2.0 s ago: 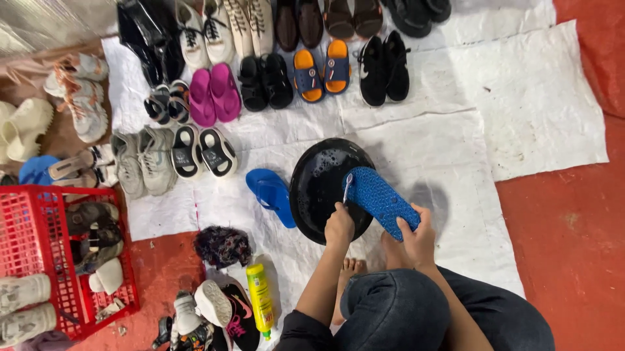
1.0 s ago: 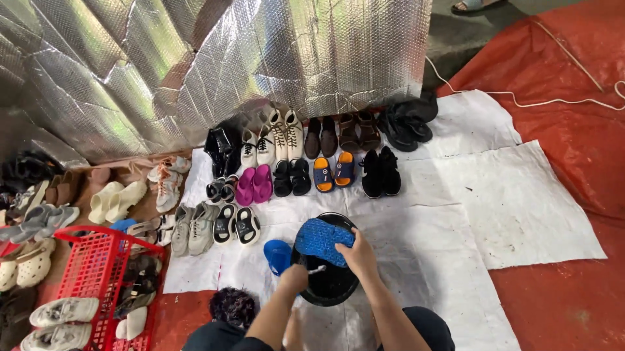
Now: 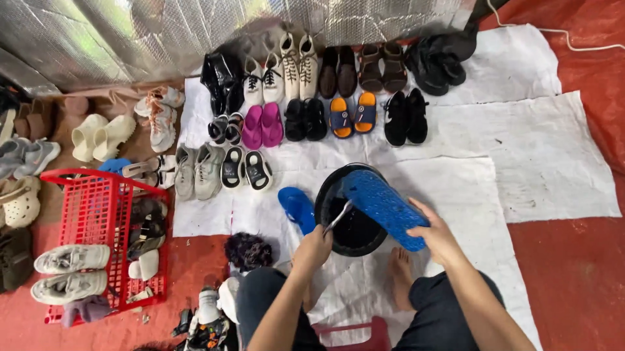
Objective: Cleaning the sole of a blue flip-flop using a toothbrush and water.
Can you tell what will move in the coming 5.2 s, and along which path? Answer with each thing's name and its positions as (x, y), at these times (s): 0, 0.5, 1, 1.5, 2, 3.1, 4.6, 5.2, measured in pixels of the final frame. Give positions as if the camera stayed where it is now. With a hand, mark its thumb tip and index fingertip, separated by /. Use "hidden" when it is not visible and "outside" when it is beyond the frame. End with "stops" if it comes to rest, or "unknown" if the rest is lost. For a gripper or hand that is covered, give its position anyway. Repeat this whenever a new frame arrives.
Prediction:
blue flip-flop: (387, 209) (378, 218) (376, 218) (379, 214) (372, 212) (374, 209) (389, 240) (387, 247)
white toothbrush: (338, 217) (360, 202) (371, 208) (386, 220) (351, 198) (358, 201) (356, 215) (380, 231)
left hand: (330, 232)/(326, 238) (354, 218)/(354, 225) (363, 224)/(361, 231) (373, 235)/(366, 241) (345, 213)/(347, 224) (346, 214)/(348, 225) (355, 230)/(353, 239) (379, 249)/(374, 252)
right hand: (404, 233)/(408, 198) (393, 243)/(402, 213) (393, 243)/(403, 214) (393, 236)/(404, 211) (386, 235)/(396, 210) (381, 194)/(386, 193) (392, 215)/(402, 203) (398, 224)/(407, 213)

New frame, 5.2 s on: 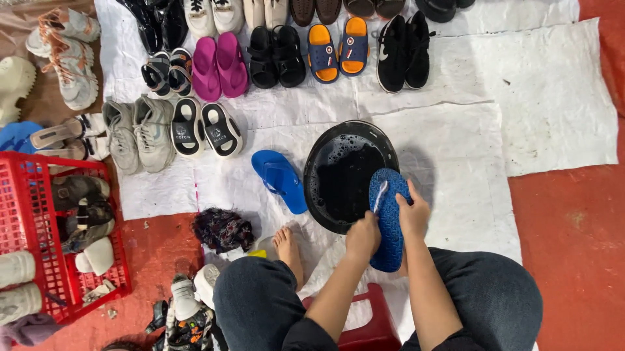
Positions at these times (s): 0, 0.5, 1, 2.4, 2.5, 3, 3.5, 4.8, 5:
blue flip-flop: (389, 219) (378, 211) (387, 205) (377, 197) (377, 203) (373, 205) (368, 206) (363, 211) (372, 199)
white toothbrush: (379, 199) (362, 186) (349, 179) (374, 196) (376, 193) (377, 189) (354, 172) (353, 174) (369, 192)
left hand: (378, 219)/(371, 222) (360, 208)/(354, 213) (350, 197)/(350, 206) (369, 220)/(366, 222) (369, 216)/(366, 219) (369, 210)/(361, 210) (352, 196)/(346, 199) (348, 200)/(342, 197) (361, 215)/(354, 215)
right hand: (401, 193)/(411, 179) (387, 184)/(399, 169) (406, 186)/(415, 186) (381, 189)/(393, 187) (381, 191)/(391, 187) (375, 192)/(388, 188) (372, 193)/(386, 191) (369, 193)/(381, 185) (379, 185)/(388, 176)

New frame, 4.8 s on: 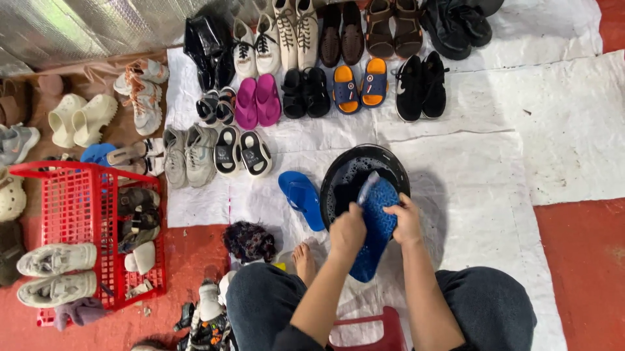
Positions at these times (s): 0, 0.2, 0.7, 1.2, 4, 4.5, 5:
blue flip-flop: (374, 225) (383, 214) (377, 218) (380, 220) (389, 207) (388, 209) (387, 216)
white toothbrush: (365, 190) (380, 208) (370, 195) (352, 197) stops
left hand: (360, 214)/(355, 212) (373, 229)/(366, 229) (364, 218)/(360, 220) (364, 221)/(358, 224) (381, 213)/(373, 212) (375, 215)/(369, 216) (378, 226)/(371, 218)
right hand: (380, 208)/(391, 201) (390, 202)/(399, 194) (384, 203)/(393, 195) (395, 191)/(400, 180) unknown

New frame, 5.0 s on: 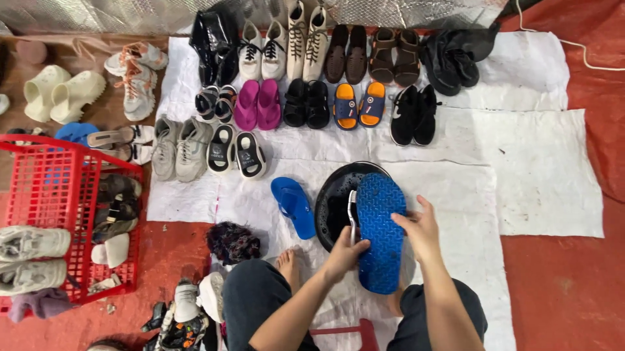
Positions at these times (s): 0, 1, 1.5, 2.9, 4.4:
blue flip-flop: (381, 233) (391, 229) (381, 238) (389, 234) (388, 222)
white toothbrush: (352, 215) (359, 202) (374, 204) (383, 216) (361, 204)
left hand: (372, 242)/(365, 234) (351, 218)/(347, 228) (365, 221)/(358, 223) (369, 232)/(363, 231) (359, 231)/(365, 214)
right hand: (389, 214)/(416, 198) (402, 207)/(412, 191) (386, 212)/(392, 196) (397, 210)/(404, 193) (411, 204)/(420, 194)

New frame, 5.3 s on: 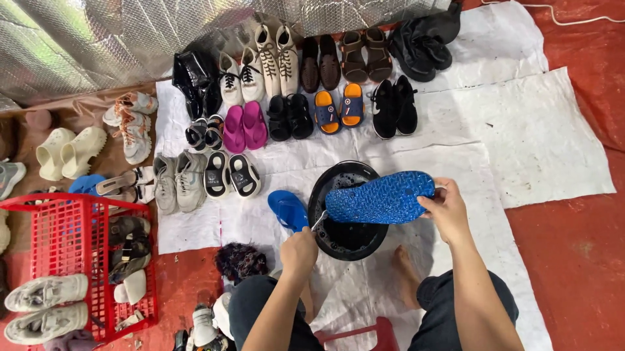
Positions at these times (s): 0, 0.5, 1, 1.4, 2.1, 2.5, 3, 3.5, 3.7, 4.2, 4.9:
blue flip-flop: (381, 199) (386, 195) (349, 204) (353, 205) (361, 192) (365, 187) (374, 184) (373, 185) (372, 185) (361, 197) (367, 196)
white toothbrush: (319, 220) (351, 209) (385, 202) (378, 201) (389, 203) (379, 199) (369, 196) (359, 191) (376, 201) (385, 201) (366, 191)
left hand: (313, 235)/(307, 241) (344, 228)/(342, 234) (378, 222)/(372, 229) (374, 221)/(368, 224) (383, 223)/(376, 228) (374, 219)/(368, 223) (369, 219)/(361, 223) (357, 211)/(347, 214) (372, 221)/(364, 224) (382, 225)/(369, 218) (361, 214)/(356, 215)
right hand: (418, 197)/(432, 182) (418, 199)/(436, 181) (379, 206)/(391, 190) (382, 207)/(393, 191) (393, 200)/(409, 181) (397, 197)/(416, 182) (405, 195)/(427, 181) (404, 196)/(425, 181) (405, 195)/(425, 180) (395, 204)/(412, 186) (401, 205)/(418, 186)

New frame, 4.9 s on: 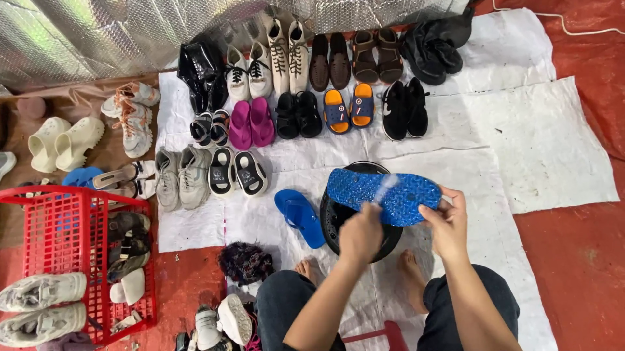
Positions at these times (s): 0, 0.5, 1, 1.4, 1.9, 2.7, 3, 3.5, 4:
blue flip-flop: (384, 196) (379, 188) (396, 178) (415, 175) (415, 177) (398, 188) (400, 191) (393, 190) (395, 189)
white toothbrush: (383, 191) (407, 209) (392, 199) (357, 189) (354, 235) (399, 219) (382, 205) (398, 208) (400, 216)
left hand: (377, 214)/(372, 215) (403, 230)/(392, 233) (387, 217)/(378, 227) (359, 210)/(359, 215) (344, 236)/(342, 241) (390, 235)/(380, 241) (380, 226)/(371, 231) (391, 227)/(381, 230) (392, 237)/(383, 244)
right hand: (420, 206)/(437, 187) (419, 201)/(438, 184) (436, 195)/(458, 183) (449, 198)/(475, 189) (457, 200)/(477, 172) (434, 205)/(448, 179) (432, 207)/(448, 179) (425, 207)/(439, 179) (429, 203)/(442, 176)

